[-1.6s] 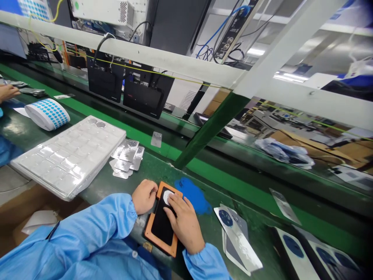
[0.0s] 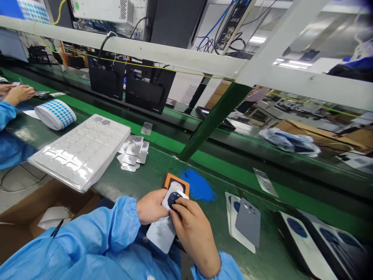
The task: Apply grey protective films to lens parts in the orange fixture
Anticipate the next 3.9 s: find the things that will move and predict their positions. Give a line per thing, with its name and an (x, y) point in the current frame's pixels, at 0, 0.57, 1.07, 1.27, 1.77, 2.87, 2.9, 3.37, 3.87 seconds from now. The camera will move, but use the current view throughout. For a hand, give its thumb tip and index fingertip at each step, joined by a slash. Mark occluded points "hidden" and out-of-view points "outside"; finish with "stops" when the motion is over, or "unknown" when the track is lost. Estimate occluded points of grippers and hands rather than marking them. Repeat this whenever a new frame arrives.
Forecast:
phone back cover, silver inside and grey outside: (166, 221) (168, 222) (172, 222) (187, 211) (180, 213) (176, 227) (176, 227) (174, 238) (174, 238)
round blue protective film: (174, 200) (176, 202) (181, 200) (199, 197) (184, 192) (179, 202) (179, 202) (179, 212) (179, 208)
left hand: (167, 213)/(177, 200) (167, 213)/(177, 202) (169, 213)/(178, 199) (172, 212)/(180, 197) (176, 212)/(183, 196) (173, 215)/(182, 204) (173, 215)/(182, 204) (173, 222)/(180, 209) (174, 222)/(186, 207)
right hand: (174, 209)/(172, 205) (176, 214)/(174, 207) (186, 206)/(184, 207) (199, 197)/(198, 200) (182, 207)/(181, 198) (182, 218)/(178, 213) (182, 218)/(178, 214) (185, 209)/(183, 211) (181, 221)/(179, 220)

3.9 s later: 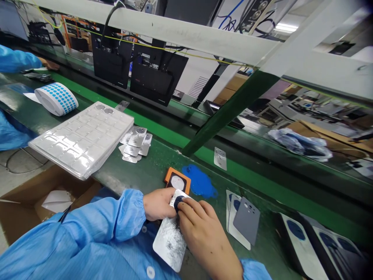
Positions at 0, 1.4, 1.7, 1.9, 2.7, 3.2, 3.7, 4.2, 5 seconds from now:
phone back cover, silver inside and grey outside: (173, 231) (175, 221) (177, 214) (188, 218) (185, 200) (179, 195) (182, 194) (179, 194) (178, 203)
round blue protective film: (180, 203) (212, 177) hidden hidden hidden hidden hidden hidden hidden
left hand: (173, 216)/(186, 202) (179, 201)/(180, 192) (180, 196)/(180, 187) (188, 196)/(189, 187) (160, 182)/(162, 178) (163, 181)/(163, 179) (163, 181)/(164, 179) (162, 182)/(164, 179) (178, 192)/(173, 190)
right hand: (181, 215)/(178, 214) (218, 185)/(216, 183) (207, 204)/(210, 192) (166, 240)/(190, 213) (191, 196)/(183, 186) (187, 194)/(178, 185) (186, 195)/(179, 184) (187, 194)/(177, 182) (168, 162)/(167, 156)

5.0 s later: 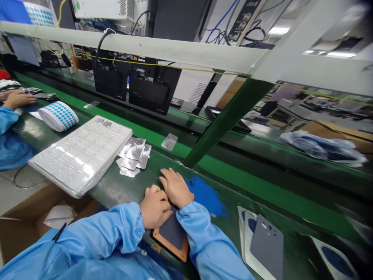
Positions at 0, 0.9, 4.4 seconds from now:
phone back cover, silver inside and grey outside: (173, 225) (162, 204) hidden
left hand: (173, 211)/(168, 209) (166, 221)/(161, 213) unknown
right hand: (163, 176)/(162, 169) (159, 231)/(160, 207) (156, 191)/(159, 183)

